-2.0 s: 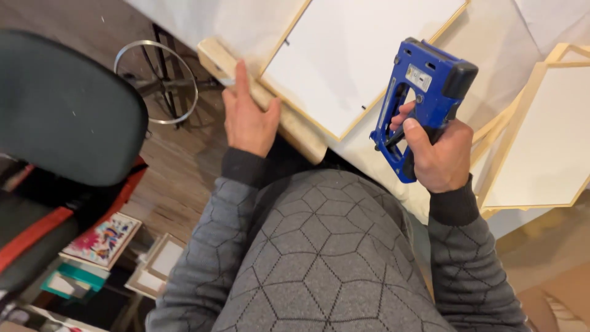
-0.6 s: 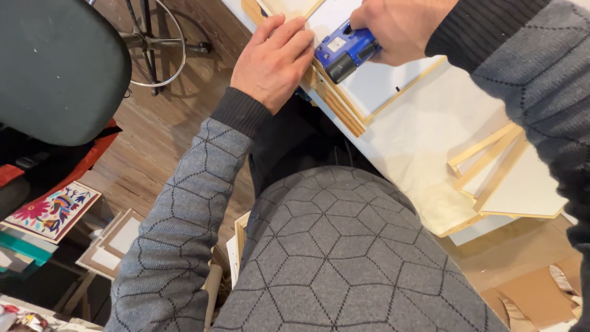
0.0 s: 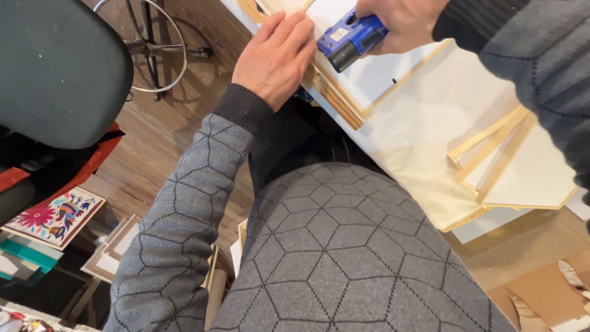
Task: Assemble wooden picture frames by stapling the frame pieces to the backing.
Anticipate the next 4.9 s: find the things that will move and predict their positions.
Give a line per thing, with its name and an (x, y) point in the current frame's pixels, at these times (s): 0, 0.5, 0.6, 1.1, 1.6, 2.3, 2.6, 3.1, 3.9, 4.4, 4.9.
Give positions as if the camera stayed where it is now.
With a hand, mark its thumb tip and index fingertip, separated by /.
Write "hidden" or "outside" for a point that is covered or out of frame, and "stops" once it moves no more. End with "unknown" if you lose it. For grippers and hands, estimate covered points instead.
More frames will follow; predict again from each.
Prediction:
blue staple gun: (352, 40) (366, 80) (366, 79) (366, 86) (365, 83) (468, 128) (444, 184) (470, 156) (430, 150) stops
wooden block: (306, 66) (294, 66) (295, 67) (294, 64) (297, 63) (309, 111) outside outside outside outside outside
wooden picture frame with white backing: (373, 41) (373, 41) (373, 41) (373, 41) (373, 41) (373, 41) (373, 41) (373, 41) outside outside outside
left hand: (305, 59)/(307, 41) (323, 92)/(328, 78) (324, 92)/(328, 79) (326, 93)/(327, 84) (332, 92)/(330, 84) (321, 121)/(332, 105) (323, 22)/outside (312, 25)/outside outside unknown
right hand: (364, 55)/(369, 28) (382, 88)/(394, 65) (383, 87)/(393, 64) (388, 92)/(395, 68) (385, 91)/(398, 71) (452, 142)/(465, 147) (449, 175)/(437, 180) (435, 145)/(460, 145) (389, 71)/(433, 44) outside outside

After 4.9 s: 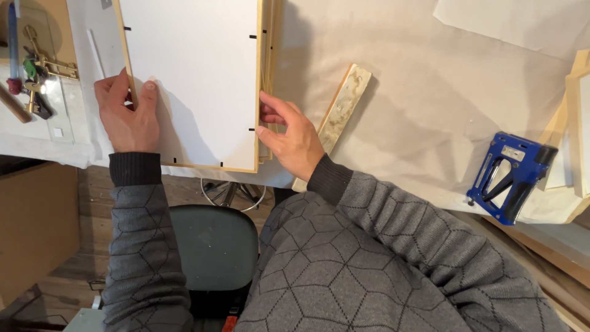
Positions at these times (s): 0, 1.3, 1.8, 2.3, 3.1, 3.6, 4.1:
blue staple gun: (512, 176) (512, 176) (512, 176) (512, 176) (512, 176) (521, 182) (466, 110)
wooden block: (334, 125) (334, 125) (334, 125) (334, 125) (334, 125) (351, 113) (367, 110)
wooden picture frame with white backing: (195, 69) (221, 102) stops
wooden picture frame with white backing: (582, 134) outside outside (407, 106) (423, 109) stops
left hand: (154, 84)/(133, 66) (531, 39)/(519, 42) (494, 55)/(490, 35) (383, 190)/(386, 182) (348, 151)/(338, 135) (352, 136)/(326, 114) (374, 115)/(357, 91)
right hand: (258, 130)/(262, 91) (576, 171)/outside outside (454, 37)/(455, 41) (522, 78)/(533, 56) (509, 173)/(508, 173) (463, 127)/(482, 124)

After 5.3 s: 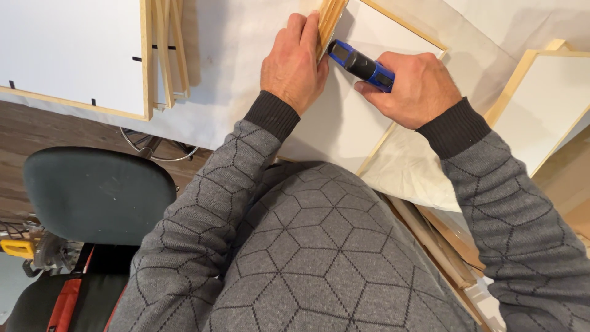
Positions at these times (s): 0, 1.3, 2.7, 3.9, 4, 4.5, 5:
blue staple gun: (362, 66) (331, 156) (341, 162) (342, 143) (337, 142) (381, 116) (390, 107)
wooden block: (316, 51) (309, 100) (308, 86) (438, 116) (440, 113) (427, 123) (423, 131)
left hand: (324, 60)/(313, 10) (303, 141)/(288, 96) (298, 136)/(284, 104) (337, 153)/(341, 147) (333, 156)/(337, 150) (382, 136)/(382, 110) (390, 123)/(392, 99)
right hand: (360, 87)/(383, 81) (333, 172)/(351, 162) (336, 181)/(355, 147) (405, 113)/(428, 114) (404, 111)/(429, 111) (401, 105)/(427, 107) (398, 107)/(416, 110)

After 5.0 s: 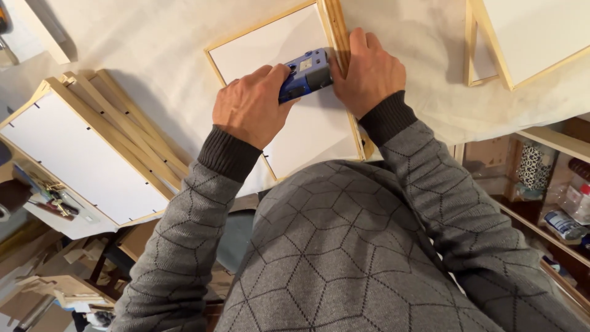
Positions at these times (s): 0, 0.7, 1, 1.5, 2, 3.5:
blue staple gun: (301, 77) (306, 73) (309, 74) (292, 98) (300, 137) (309, 133)
left hand: (297, 98)/(283, 77) (294, 89)/(282, 82) (291, 90)/(280, 81) (276, 114)/(273, 99) (294, 155)/(290, 140) (300, 147)/(289, 142)
right hand: (332, 59)/(355, 46) (335, 60)/(357, 47) (336, 59)/(357, 46) (338, 82)/(358, 68) (335, 117)/(357, 103) (338, 113)/(359, 107)

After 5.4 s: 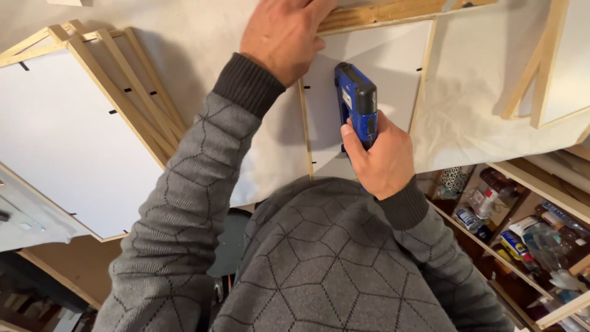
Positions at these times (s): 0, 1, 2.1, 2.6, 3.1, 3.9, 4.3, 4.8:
blue staple gun: (356, 106) (353, 99) (376, 96) (377, 96) (383, 94) (420, 102) (410, 106) (339, 99)
wooden block: (383, 13) (386, 18) (346, 29) (349, 29) (355, 24) (244, 185) (297, 166) (302, 156)
left hand: (320, 43)/outside (333, 50)/(339, 11) (348, 31)/(351, 21) (350, 29)/(354, 20) (353, 23)/(359, 16) (263, 180)/(215, 165) (309, 160)/(263, 167) (296, 165)/(275, 150)
right hand: (345, 127)/(355, 124) (340, 105)/(346, 105) (365, 108)/(370, 101) (365, 103)/(371, 100) (372, 98)/(378, 102) (420, 110)/(408, 106) (408, 116)/(404, 109) (356, 113)/(347, 84)

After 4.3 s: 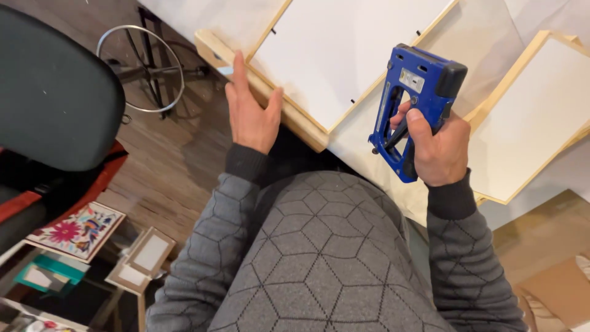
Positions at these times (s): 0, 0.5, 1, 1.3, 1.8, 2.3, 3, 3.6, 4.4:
blue staple gun: (417, 109) (383, 53) (321, 62) (322, 66) (321, 68) (321, 68) (353, 62) (346, 86) (345, 85)
wooden block: (262, 90) (274, 85) (282, 90) (284, 90) (284, 89) (284, 90) (285, 84) (282, 79) (285, 78)
left hand: (275, 96)/(231, 56) (258, 90)/(259, 54) (273, 79)/(278, 69) (275, 79)/(280, 69) (277, 78)/(279, 69) (276, 80)/(279, 69) (278, 75)/(281, 69) (309, 102)/(314, 90) (310, 100)/(311, 92)
right hand: (414, 113)/(404, 111) (385, 76)/(400, 48) (332, 70)/(334, 41) (339, 66)/(339, 44) (340, 71)/(342, 47) (341, 73)/(343, 50) (375, 71)/(376, 50) (363, 86)/(373, 65) (362, 90)/(371, 68)

